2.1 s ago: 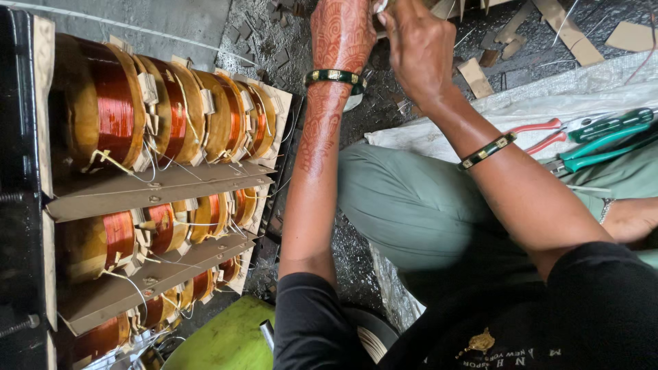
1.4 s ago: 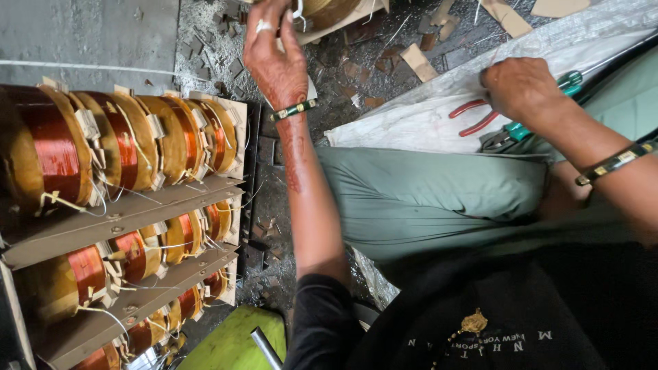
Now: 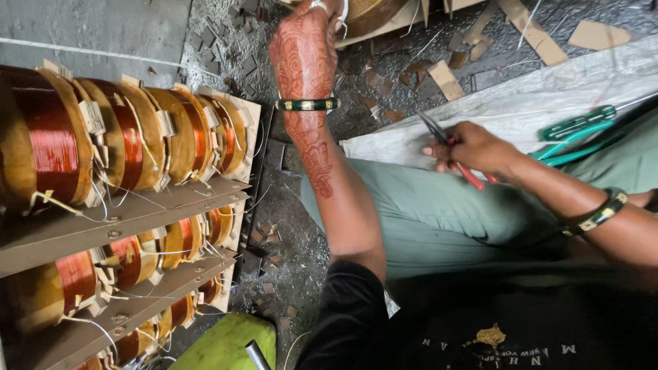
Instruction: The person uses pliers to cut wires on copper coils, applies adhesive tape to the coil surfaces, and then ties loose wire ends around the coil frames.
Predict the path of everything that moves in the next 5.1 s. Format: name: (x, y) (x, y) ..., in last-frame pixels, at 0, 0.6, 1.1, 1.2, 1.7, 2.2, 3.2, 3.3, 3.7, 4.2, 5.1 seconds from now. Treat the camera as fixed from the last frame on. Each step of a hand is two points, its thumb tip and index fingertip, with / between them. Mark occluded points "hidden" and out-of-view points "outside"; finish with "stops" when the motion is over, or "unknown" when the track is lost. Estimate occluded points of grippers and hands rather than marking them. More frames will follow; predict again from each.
red-handled long-nose pliers: (456, 152) (402, 55) (415, 44) (417, 44) (414, 41) (414, 47) (397, 79) (413, 70) (406, 57) (406, 64) (404, 82)
left hand: (335, 16)/(331, 7) (343, 46)/(346, 40) (339, 45)/(340, 43) (339, 43)/(339, 41) (337, 39)/(340, 43) (336, 41)/(340, 49) (332, 45)/(338, 54) (331, 44)/(337, 53) (332, 40)/(338, 49) (327, 38)/(333, 45) (306, 32)/(315, 37)
right hand: (426, 151)/(430, 156) (395, 78)/(389, 70) (409, 68)/(436, 58) (410, 68)/(430, 56) (407, 64)/(436, 54) (405, 68)/(439, 68) (386, 95)/(382, 102) (408, 88)/(415, 81) (404, 68)/(417, 58) (407, 73)/(413, 68) (386, 83)/(400, 112)

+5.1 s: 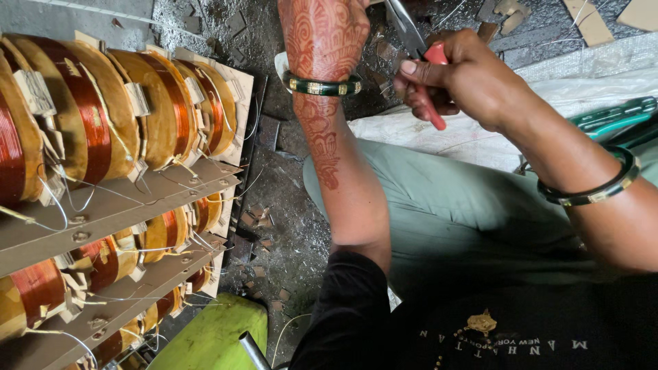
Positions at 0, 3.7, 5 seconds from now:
red-handled long-nose pliers: (425, 62) (449, 155) (449, 155)
green-handled cutting pliers: (612, 129) (494, 131) (503, 145)
left hand: outside/(320, 0) (322, 7)/(312, 15) outside
right hand: (404, 62)/(417, 96) (517, 127)/(499, 117) (491, 140)/(488, 124)

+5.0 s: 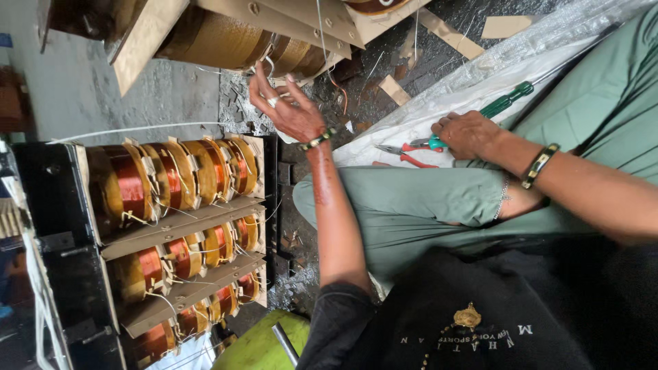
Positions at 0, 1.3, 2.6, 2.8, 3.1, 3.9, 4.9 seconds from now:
green-handled cutting pliers: (436, 142) (417, 142) (431, 137) (431, 137) (441, 134) (432, 131) (434, 138)
left hand: (284, 78)/(263, 69) outside (385, 159)/(392, 154) (390, 165)/(392, 158) (436, 191)/(432, 184) (464, 231)/(456, 204) (459, 255)/(507, 268)
right hand: (447, 140)/(441, 129) (436, 131)/(433, 121) (448, 147)/(439, 138) (444, 144)/(436, 133) (451, 151)/(451, 134) (443, 155)/(441, 143) (443, 152)/(433, 139)

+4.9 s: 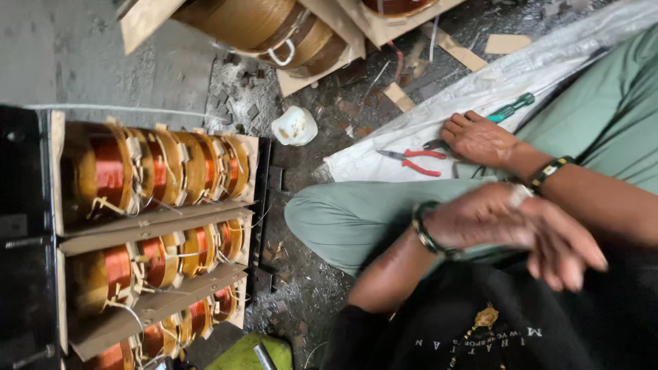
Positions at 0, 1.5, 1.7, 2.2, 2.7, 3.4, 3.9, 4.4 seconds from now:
green-handled cutting pliers: (440, 145) (472, 137) stops
bundle of tan paper tape strips: hidden hidden outside outside (614, 167) (584, 162) (575, 143) (571, 115)
left hand: (523, 234)/(574, 249) outside outside (657, 141)/outside (561, 172)/(590, 149) (546, 147)/(546, 121) (542, 121)/(527, 79) (591, 105)/(546, 32)
right hand: (457, 153)/(447, 139) outside outside outside outside outside outside (559, 141)/(584, 15)

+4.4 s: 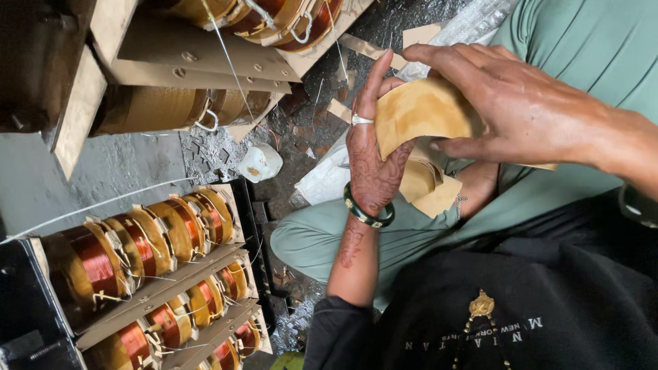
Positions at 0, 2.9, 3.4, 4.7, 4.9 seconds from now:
tan paper tape strip: hidden hidden (264, 67) (450, 111) (436, 119)
tan paper tape strip: hidden hidden hidden (456, 147) (432, 146)
left hand: (423, 131)/(382, 63) outside (197, 113)/(171, 69) (399, 141)/(402, 130) (388, 124)/(381, 106)

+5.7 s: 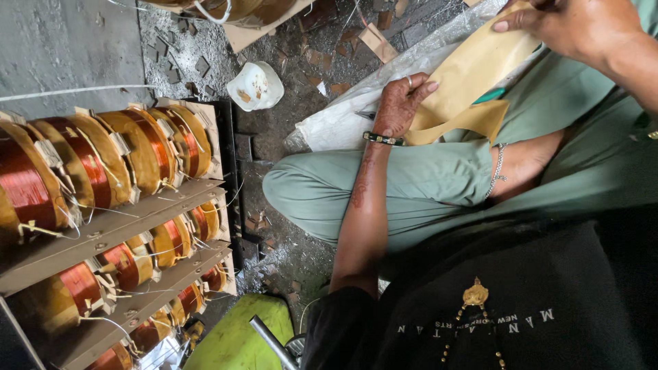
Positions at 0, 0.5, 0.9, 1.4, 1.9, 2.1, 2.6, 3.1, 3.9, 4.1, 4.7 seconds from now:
tan paper tape strip: (473, 67) (476, 69) (467, 67) (462, 65) (468, 66) (466, 65) (483, 25) (461, 56) (598, 54) outside outside
tan paper tape strip: (468, 121) (469, 133) (461, 130) (458, 125) (460, 120) (445, 115) (427, 103) (451, 101) (623, 101) stops
left hand: (437, 86)/(432, 89) (429, 78)/(427, 83) (418, 74)/(420, 86) (411, 73)/(417, 74) (424, 80)/(427, 85) (418, 77)/(422, 86) (402, 76)/(409, 85) (424, 75)/(421, 57) (525, 44)/(536, 38) (582, 28)/(593, 36) (641, 49)/(632, 36)
right hand: (498, 25)/(513, 15) (506, 28)/(548, 28) (503, 33)/(507, 39) (496, 33)/(501, 44) (509, 19)/(510, 30) (510, 22)/(509, 29) outside/(548, 10) (502, 27)/(506, 39) outside/(649, 33) outside outside

